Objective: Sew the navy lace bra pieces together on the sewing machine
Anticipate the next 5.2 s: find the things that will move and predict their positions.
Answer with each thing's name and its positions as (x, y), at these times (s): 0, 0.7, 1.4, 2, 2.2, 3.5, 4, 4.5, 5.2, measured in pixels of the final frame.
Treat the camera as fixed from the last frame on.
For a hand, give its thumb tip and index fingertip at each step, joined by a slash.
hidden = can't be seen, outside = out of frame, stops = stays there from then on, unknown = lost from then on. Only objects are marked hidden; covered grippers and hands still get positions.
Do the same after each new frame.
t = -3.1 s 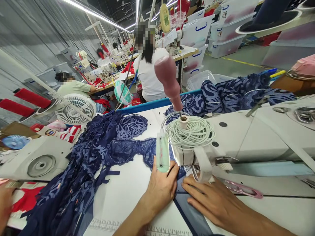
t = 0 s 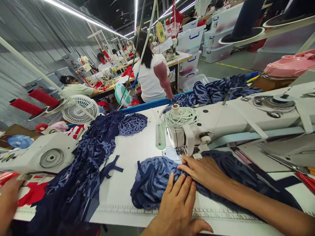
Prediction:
left hand: (213, 228)/(195, 183) (215, 228)/(197, 184) (176, 178)/(181, 172) (177, 166)/(177, 162) (179, 168)/(177, 168) (206, 208)/(188, 180) (204, 215)/(189, 184) (201, 213)/(190, 184) (199, 210)/(192, 185)
right hand: (181, 162)/(183, 163) (183, 161)/(185, 164) (193, 172)/(183, 173) (190, 178)/(184, 181) (191, 181)/(181, 183) (179, 165)/(180, 166) (176, 165)/(180, 166) stops

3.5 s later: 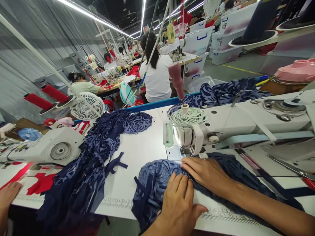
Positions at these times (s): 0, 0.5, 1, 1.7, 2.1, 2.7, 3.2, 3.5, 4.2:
navy lace bra: (184, 172) (185, 174) (184, 176) (184, 174) (188, 172) (187, 171) (185, 175) (185, 175) (179, 189)
left hand: (210, 207)/(193, 179) (208, 214)/(194, 184) (205, 211)/(194, 184) (203, 209)/(197, 185) (187, 182)/(191, 176) (185, 175)/(188, 167) (202, 206)/(196, 184) (208, 219)/(197, 188) (170, 172)/(176, 176)
right hand: (185, 164)/(184, 166) (181, 165)/(184, 166) (181, 164)/(184, 166) (180, 163)/(184, 164) (198, 168)/(190, 168) (197, 172)/(188, 167) (183, 161)/(186, 164) (182, 162)/(185, 163) unknown

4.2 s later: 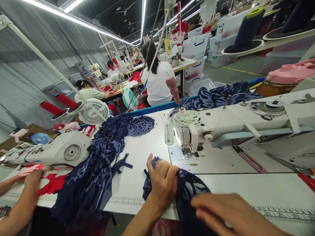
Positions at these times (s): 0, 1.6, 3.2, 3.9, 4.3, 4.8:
navy lace bra: (181, 184) (152, 159) (156, 151) (155, 151) (153, 149) (153, 148)
left hand: (172, 169)/(178, 172) (179, 168)/(180, 164) (180, 160)/(186, 158) (177, 159)/(185, 158) (177, 157)/(182, 157) (175, 156)/(182, 154)

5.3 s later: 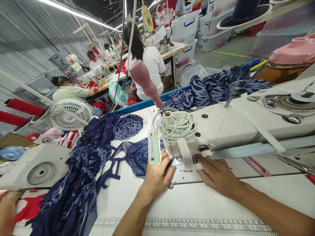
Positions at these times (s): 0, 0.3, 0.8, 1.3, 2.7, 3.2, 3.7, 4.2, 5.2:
navy lace bra: (140, 157) (138, 159) (155, 192) (184, 198) (188, 191) (189, 194) (189, 194) (192, 193) (185, 193)
left hand: (171, 165)/(173, 163) (159, 160)/(163, 161) (166, 199)/(167, 211) (168, 187)/(165, 176) outside/(206, 206) outside/(207, 209) outside/(207, 207) (194, 211)/(197, 200) (178, 177)/(178, 178)
right hand: (201, 162)/(192, 161) (195, 161)/(194, 168) (169, 207)/(165, 206) (237, 186)/(230, 182) (181, 175)/(184, 172) (179, 173)/(181, 173) (185, 178)/(188, 180) (192, 181)/(188, 181) (205, 225)/(182, 219)

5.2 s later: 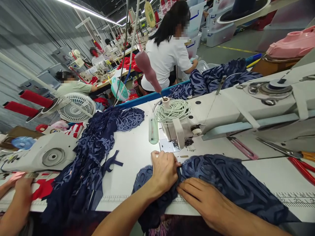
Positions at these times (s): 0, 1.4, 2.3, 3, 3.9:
navy lace bra: (181, 174) (188, 186) (185, 186) (182, 178) (184, 178)
left hand: (175, 162)/(176, 163) outside/(200, 200) (179, 178)/(181, 178) (173, 170)/(174, 165) (191, 213)/(191, 197)
right hand: (196, 197)/(177, 193) (179, 159)/(178, 162) (186, 176)/(186, 179) (183, 164)/(185, 167) (203, 203)/(193, 191)

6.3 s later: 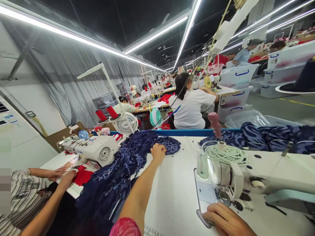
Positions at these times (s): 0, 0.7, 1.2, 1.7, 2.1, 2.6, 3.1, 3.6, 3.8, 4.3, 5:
navy lace cup piece: (167, 145) (203, 234) (193, 227) (185, 194) (186, 187) (185, 190) (202, 231) outside outside outside (187, 191)
pink thread snips: outside outside outside outside outside outside outside (232, 228) (232, 230) outside outside
left hand: (166, 144)/(162, 141) (207, 212)/(204, 200) (207, 213)/(200, 204) (203, 203)/(208, 202) (206, 204)/(211, 198) (213, 207)/(209, 195) (207, 202)/(204, 203) (221, 216)/(215, 221) (225, 220)/(219, 226) (209, 213)/(211, 216) (206, 204)/(213, 199)

